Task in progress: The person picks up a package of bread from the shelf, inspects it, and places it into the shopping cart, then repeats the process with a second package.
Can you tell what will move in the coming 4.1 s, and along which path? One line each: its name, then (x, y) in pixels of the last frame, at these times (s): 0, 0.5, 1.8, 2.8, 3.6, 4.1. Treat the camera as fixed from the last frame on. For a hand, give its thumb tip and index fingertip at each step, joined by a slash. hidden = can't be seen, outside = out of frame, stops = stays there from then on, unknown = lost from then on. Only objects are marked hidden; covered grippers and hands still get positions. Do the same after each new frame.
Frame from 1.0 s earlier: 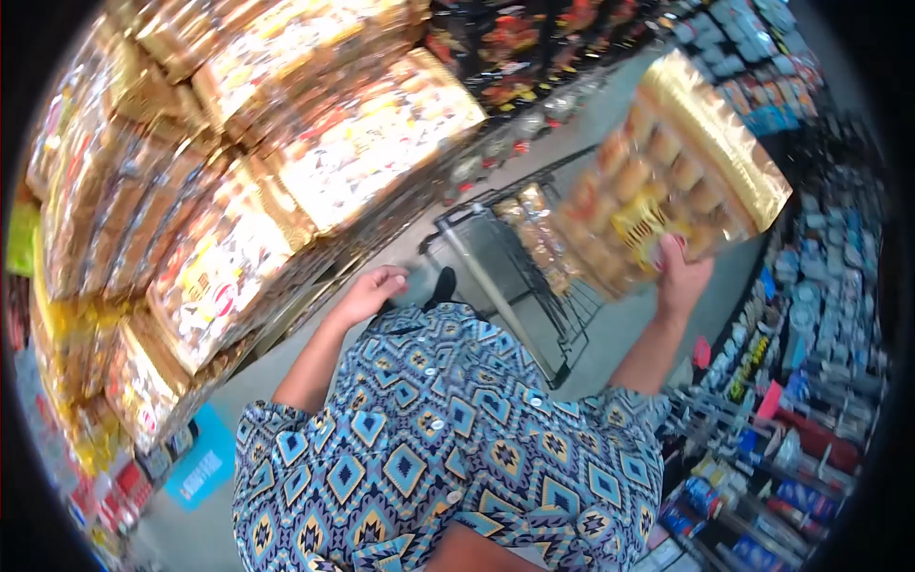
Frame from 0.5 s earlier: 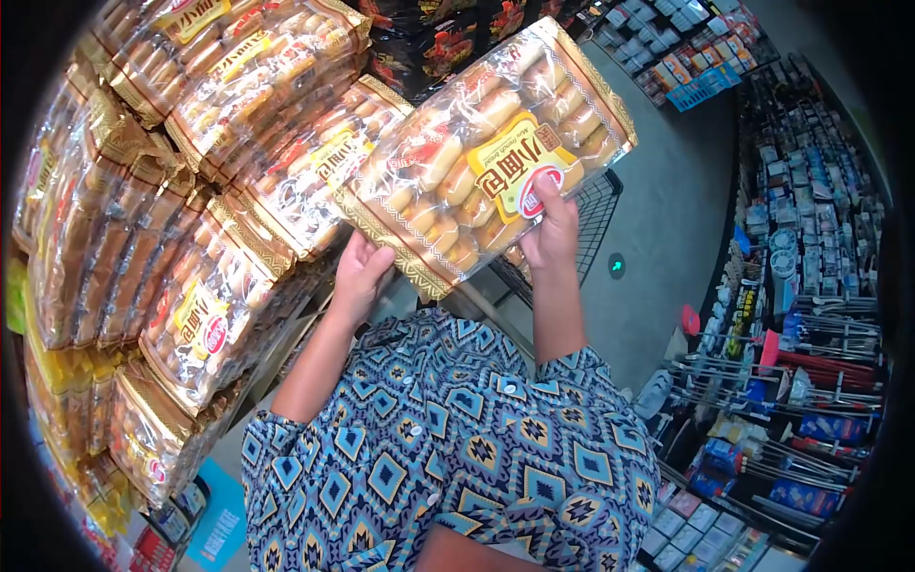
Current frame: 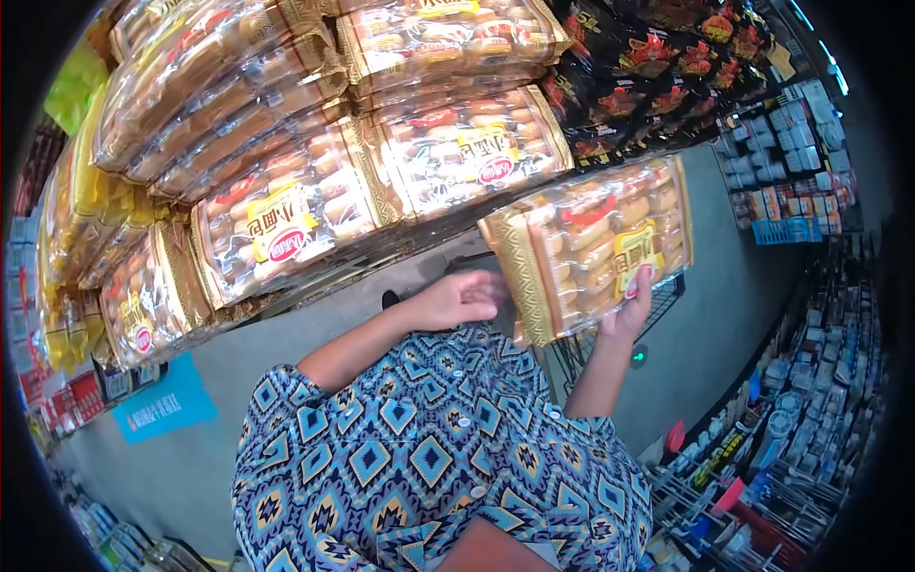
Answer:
gold-edged package of bread rolls: (593, 246) (498, 171) (495, 131) stops
left hand: (490, 312)/(501, 283) (457, 305)/(469, 287) (452, 242)/(459, 229) (412, 276)/(416, 271) (395, 306)/(394, 310) (408, 317)/(402, 320)
right hand: (645, 267)/(632, 244) (559, 175)/(542, 163) (516, 201)/(551, 192) (516, 186)/(557, 168) (608, 319)/(608, 323) (595, 277)/(607, 267)

